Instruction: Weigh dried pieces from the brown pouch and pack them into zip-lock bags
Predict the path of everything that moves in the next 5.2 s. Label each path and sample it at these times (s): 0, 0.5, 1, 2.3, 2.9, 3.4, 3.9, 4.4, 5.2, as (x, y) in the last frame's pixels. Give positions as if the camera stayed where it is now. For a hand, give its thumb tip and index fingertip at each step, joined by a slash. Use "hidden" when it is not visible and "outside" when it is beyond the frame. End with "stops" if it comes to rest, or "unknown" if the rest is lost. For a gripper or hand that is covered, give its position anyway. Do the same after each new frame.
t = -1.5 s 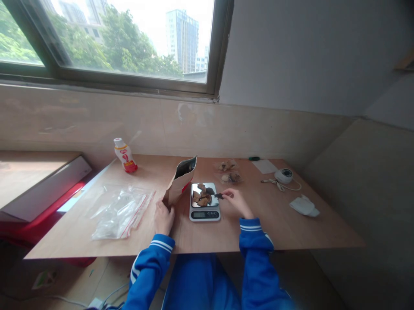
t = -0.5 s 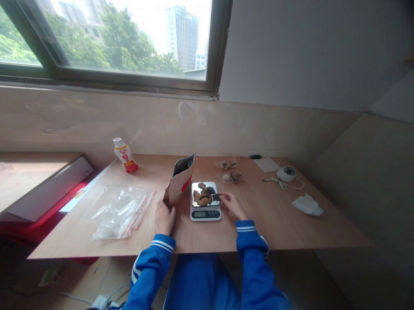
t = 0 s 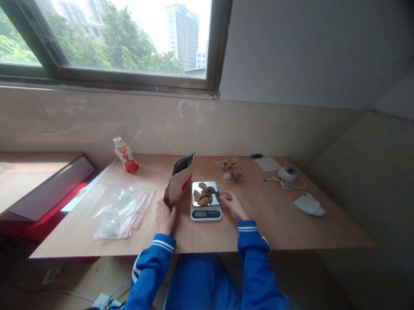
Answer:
clear zip-lock bag: (124, 212) (124, 212) (124, 212) (124, 212) (124, 212) (124, 212) (124, 212) (125, 212) (183, 197)
left hand: (173, 204)/(166, 200) (173, 204)/(166, 199) (173, 204)/(166, 199) (171, 204)/(164, 200) (170, 203)/(161, 203) (169, 203)/(160, 198) (150, 217)/(138, 208) (139, 215)/(139, 216) (187, 221)/(187, 209)
right hand: (219, 197)/(219, 194) (217, 198)/(218, 195) (220, 199)/(218, 195) (228, 197)/(224, 197) (228, 198)/(224, 198) (229, 199)/(225, 199) (231, 199)/(226, 200) (231, 203)/(227, 203) (193, 216)/(188, 213)

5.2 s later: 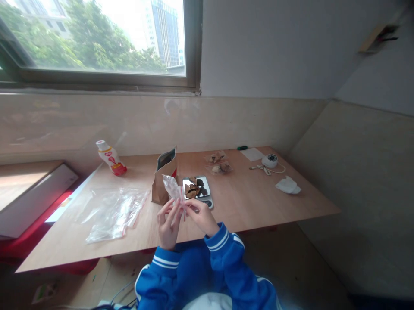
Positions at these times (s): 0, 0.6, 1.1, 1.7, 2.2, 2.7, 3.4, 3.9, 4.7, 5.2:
clear zip-lock bag: (174, 191) (182, 198) (182, 202) (182, 208) (183, 211) (183, 212) (186, 210) (184, 213) (186, 216) (186, 217)
dark dried piece: (204, 191) hidden hidden (203, 189) (205, 182) (192, 205) hidden hidden hidden hidden
left hand: (179, 212)/(178, 201) (168, 208)/(168, 206) (172, 208)/(171, 208) (173, 209)/(172, 208) (174, 208)/(173, 208) (176, 210)/(175, 208) (176, 210)/(175, 208) (175, 208)/(174, 208) (175, 207)/(177, 209) (177, 205)/(178, 210)
right hand: (184, 206)/(179, 205) (206, 187)/(202, 188) (197, 197)/(194, 191) (205, 193)/(202, 193) (205, 189)/(205, 187) (196, 204)/(192, 203) (194, 189)/(190, 183) (189, 197)/(184, 190) (196, 190)/(196, 187) (192, 192)/(195, 186)

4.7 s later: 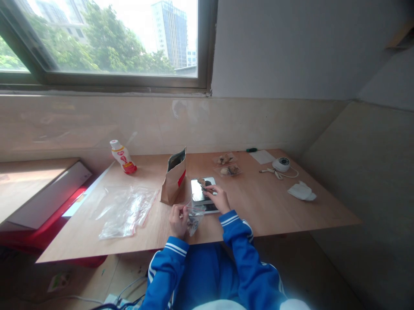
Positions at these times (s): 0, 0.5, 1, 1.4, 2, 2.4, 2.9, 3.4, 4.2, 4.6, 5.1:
bunch of brown dried pieces: (206, 191) (203, 189) (201, 199) (196, 205) hidden hidden hidden hidden hidden hidden hidden
brown and dark dried pieces: (204, 183) (204, 183) (204, 183) (204, 183) (204, 183) (205, 184) (206, 190) (200, 204) hidden hidden hidden
left hand: (184, 208)/(185, 210) (186, 206)/(186, 211) (185, 206)/(186, 211) (182, 207)/(183, 208) (180, 208)/(181, 207) (181, 208)/(183, 208) (181, 208)/(182, 207) (180, 209)/(181, 207) (178, 210)/(181, 207) (177, 205)/(177, 197) (175, 206)/(175, 205)
right hand: (205, 192)/(205, 189) (202, 194)/(204, 188) (197, 202)/(197, 197) (197, 202)/(196, 199) (206, 191)/(200, 189) (205, 186)/(203, 180) (210, 192)/(206, 187) (198, 203)/(194, 200) (199, 209)/(198, 196) (203, 210)/(195, 204) (203, 214)/(200, 201)

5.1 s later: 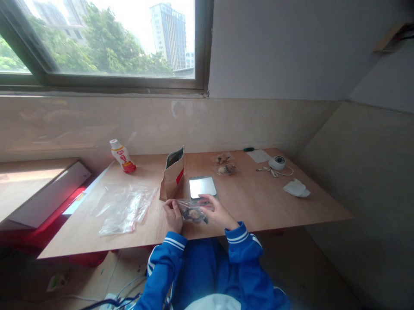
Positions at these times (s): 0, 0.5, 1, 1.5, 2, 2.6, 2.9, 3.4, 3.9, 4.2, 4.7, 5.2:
clear zip-lock bag: (192, 211) (197, 207) (200, 204) (200, 206) (201, 206) (199, 204) (199, 203) (198, 206) (199, 207) (199, 206) (196, 207) (199, 207)
left hand: (174, 202)/(173, 202) (178, 202)/(177, 201) (182, 201)/(182, 199) (182, 202)/(181, 203) (183, 202)/(181, 202) (179, 203)/(178, 202) (178, 203)/(177, 202) (178, 203)/(176, 203) (182, 204)/(180, 203) (182, 203)/(180, 202) (180, 204)/(179, 202) (187, 204)/(184, 203)
right hand: (200, 209)/(198, 197) (210, 196)/(207, 197) (214, 192)/(208, 194) (214, 193)/(213, 195) (215, 194)/(213, 197) (214, 193)/(210, 193) (216, 194)/(210, 196) (214, 194)/(210, 197) (211, 197)/(211, 198) (211, 197)/(211, 199) (207, 199)/(204, 198) (209, 197)/(207, 198)

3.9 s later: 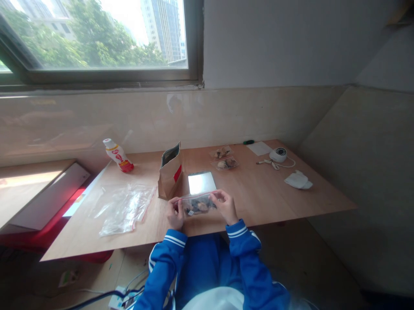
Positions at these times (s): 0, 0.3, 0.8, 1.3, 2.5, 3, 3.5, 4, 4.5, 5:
clear zip-lock bag: (198, 204) (198, 203) (195, 205) (199, 204) (200, 206) (198, 212) (199, 203) (198, 205) (198, 206) (202, 210)
left hand: (181, 202)/(180, 201) (181, 201)/(179, 200) (179, 201)/(178, 200) (186, 202)/(183, 200) (185, 202)/(184, 200) (186, 205)/(184, 205) (189, 200)/(188, 200) (190, 202)/(190, 201) (192, 202)/(191, 202) (197, 206)/(196, 204)
right hand: (210, 194)/(210, 195) (210, 194)/(210, 196) (206, 196)/(204, 195) (207, 194)/(206, 195) (211, 197)/(210, 198) (203, 206)/(202, 206) (205, 198)/(205, 200) (205, 198)/(205, 200) (205, 200)/(202, 196) (205, 201)/(205, 202)

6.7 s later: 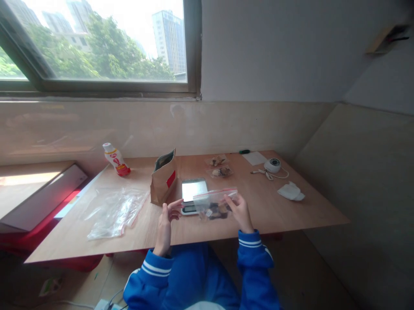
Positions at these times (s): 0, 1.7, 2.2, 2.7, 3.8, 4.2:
brown paper pouch: (164, 179) (179, 188) (181, 191) (179, 193) (179, 194) (177, 190)
clear zip-lock bag: (214, 205) (229, 188) stops
left hand: (166, 204)/(182, 203) (160, 204)/(159, 193) stops

